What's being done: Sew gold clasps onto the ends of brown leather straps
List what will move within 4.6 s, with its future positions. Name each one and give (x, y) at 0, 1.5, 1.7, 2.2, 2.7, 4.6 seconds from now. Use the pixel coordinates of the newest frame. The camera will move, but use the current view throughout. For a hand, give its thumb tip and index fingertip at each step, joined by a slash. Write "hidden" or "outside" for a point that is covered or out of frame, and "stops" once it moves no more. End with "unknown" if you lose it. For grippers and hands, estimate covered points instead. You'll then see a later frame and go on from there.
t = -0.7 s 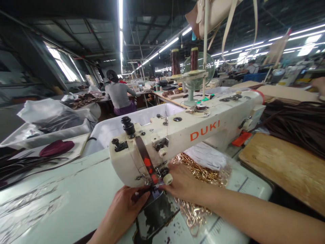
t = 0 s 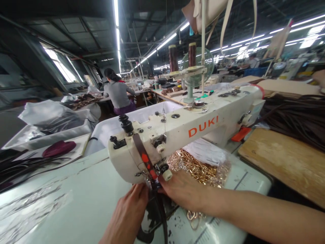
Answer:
left hand: (142, 196)/(151, 188) (165, 217)/(158, 195) (165, 218)/(156, 195) (163, 226)/(157, 193) (153, 212)/(162, 197) unknown
right hand: (160, 192)/(156, 183) (170, 190)/(170, 192) (169, 188)/(169, 191) (170, 187)/(172, 191) (170, 189)/(168, 192) (167, 191)/(168, 193)

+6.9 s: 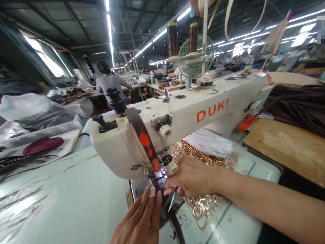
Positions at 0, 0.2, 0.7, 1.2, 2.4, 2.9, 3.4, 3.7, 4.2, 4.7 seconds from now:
brown leather strap with gold clasp: (167, 207) (166, 206) (167, 206) (167, 208) (167, 206) (167, 207) (159, 199) (157, 187) (153, 180) (150, 179)
left hand: (140, 220)/(162, 196) (139, 223)/(162, 197) (140, 227)/(164, 196) (154, 220)/(162, 195) (169, 235)/(167, 194) outside/(160, 197) (160, 214)/(163, 194) (152, 199)/(158, 189) unknown
right hand: (172, 193)/(174, 190) (171, 194)/(177, 188) (172, 192)/(177, 189) (169, 195)/(174, 190) (169, 198)/(177, 191) (169, 197)/(178, 190) (168, 198)/(178, 190) (169, 196)/(175, 191) (168, 197)/(177, 189) (168, 199)/(176, 190)

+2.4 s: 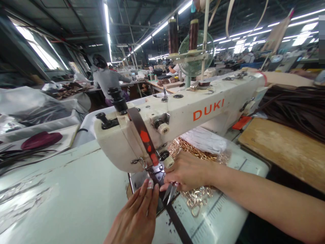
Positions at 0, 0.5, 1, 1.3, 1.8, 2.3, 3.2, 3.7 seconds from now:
brown leather strap with gold clasp: (164, 197) (163, 198) (156, 191) (155, 181) (150, 174) (148, 173) (139, 178) (134, 199)
left hand: (165, 222)/(163, 187) (174, 241)/(158, 189) (157, 205)/(160, 187) (150, 191)/(155, 182) unknown

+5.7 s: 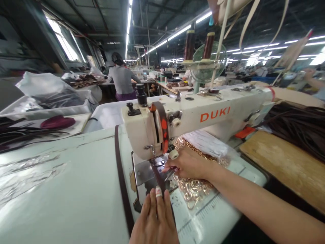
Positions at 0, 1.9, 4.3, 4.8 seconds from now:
brown leather strap with gold clasp: (159, 181) (114, 141) (157, 175) (158, 177)
small metal scissors: (170, 174) hidden (171, 180) (170, 181)
right hand: (169, 171)/(169, 170) (169, 175)/(171, 173) (170, 178)/(163, 178) (169, 178)/(163, 179)

